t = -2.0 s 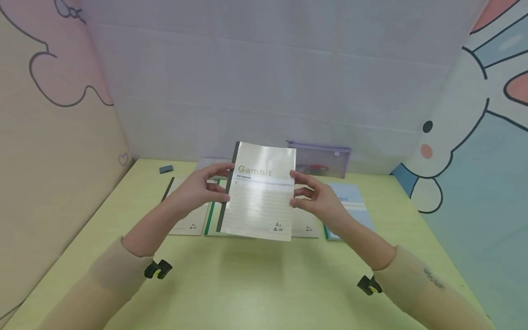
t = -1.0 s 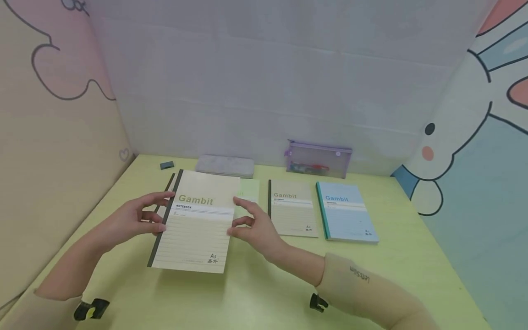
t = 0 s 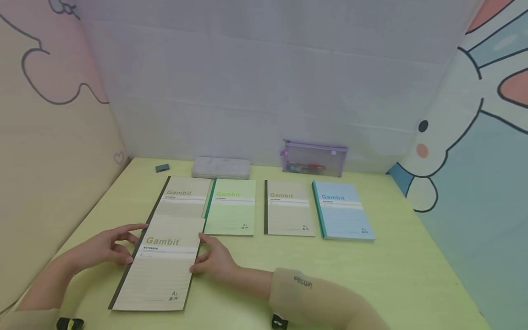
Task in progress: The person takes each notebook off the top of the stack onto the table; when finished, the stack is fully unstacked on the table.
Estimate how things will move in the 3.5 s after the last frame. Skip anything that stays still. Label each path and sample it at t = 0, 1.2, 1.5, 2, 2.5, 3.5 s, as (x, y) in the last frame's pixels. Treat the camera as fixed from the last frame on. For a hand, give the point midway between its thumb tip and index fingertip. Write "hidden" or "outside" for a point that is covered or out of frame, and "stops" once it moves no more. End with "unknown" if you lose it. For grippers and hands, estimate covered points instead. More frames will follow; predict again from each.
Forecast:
beige Gambit notebook with dark spine: (162, 261) (148, 280) stops
left hand: (137, 242) (129, 259) (132, 249) (155, 223) (206, 200) (294, 186)
right hand: (193, 251) (185, 267) (187, 265) (214, 245) (257, 218) (345, 186)

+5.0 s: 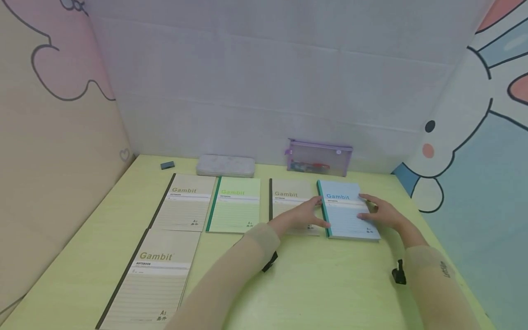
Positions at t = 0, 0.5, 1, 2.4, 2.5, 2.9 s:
blue Gambit notebook: (347, 209) (348, 208) (347, 212) (342, 201) (341, 198) (335, 189)
left hand: (325, 210) (327, 207) (326, 208) (320, 198) (319, 196) (310, 186)
right hand: (357, 205) (357, 205) (353, 207) (356, 196) (356, 194) (351, 184)

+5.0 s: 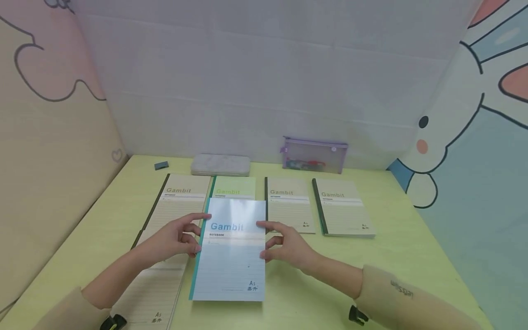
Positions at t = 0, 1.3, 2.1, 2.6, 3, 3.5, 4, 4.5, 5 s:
blue Gambit notebook: (233, 247) (223, 283) (235, 313) stops
left hand: (205, 232) (204, 265) (219, 222) (258, 205) (289, 203) (311, 203) (319, 207) (321, 212) (324, 210)
right hand: (257, 240) (245, 269) (269, 238) (314, 214) (347, 197) (358, 193) (357, 201) stops

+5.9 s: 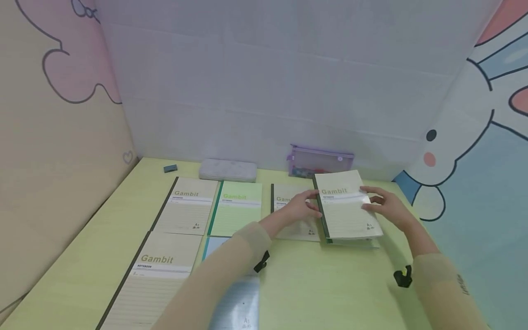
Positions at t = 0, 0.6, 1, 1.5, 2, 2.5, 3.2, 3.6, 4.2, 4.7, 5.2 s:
beige Gambit notebook with dark spine: (346, 204) (344, 198) (338, 199) (331, 210) (321, 230) (312, 253) (303, 280) (303, 287) stops
left hand: (320, 202) (314, 190) (309, 187) (299, 190) (290, 209) (283, 231) (276, 256) (276, 262) (281, 252) (295, 222) (316, 205)
right hand: (361, 197) (362, 188) (361, 186) (354, 197) (345, 214) (333, 234) (319, 259) (317, 266) (320, 262) (344, 229) (361, 208)

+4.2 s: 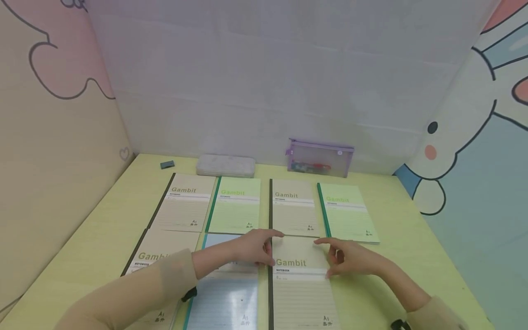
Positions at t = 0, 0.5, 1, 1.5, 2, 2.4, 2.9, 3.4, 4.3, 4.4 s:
left hand: (279, 249) (293, 219) (314, 202) (322, 201) (325, 206) (324, 210) (326, 209) (327, 205) (326, 198) (326, 197)
right hand: (319, 258) (343, 225) (361, 203) (365, 201) (363, 208) (362, 209) (364, 206) (368, 203) (365, 198) (365, 198)

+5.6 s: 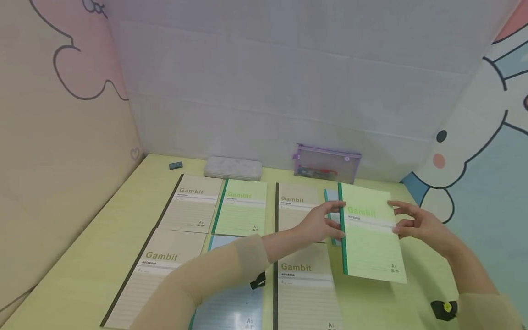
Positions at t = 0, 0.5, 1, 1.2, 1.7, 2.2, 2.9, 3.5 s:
green Gambit notebook: (371, 232) (371, 259) (373, 284) (372, 290) stops
left hand: (344, 219) (341, 246) (340, 271) (339, 276) (336, 274) (317, 248) (246, 187) (219, 203)
right hand: (390, 216) (388, 239) (385, 260) (385, 265) (384, 268) (385, 271) (379, 222) (350, 230)

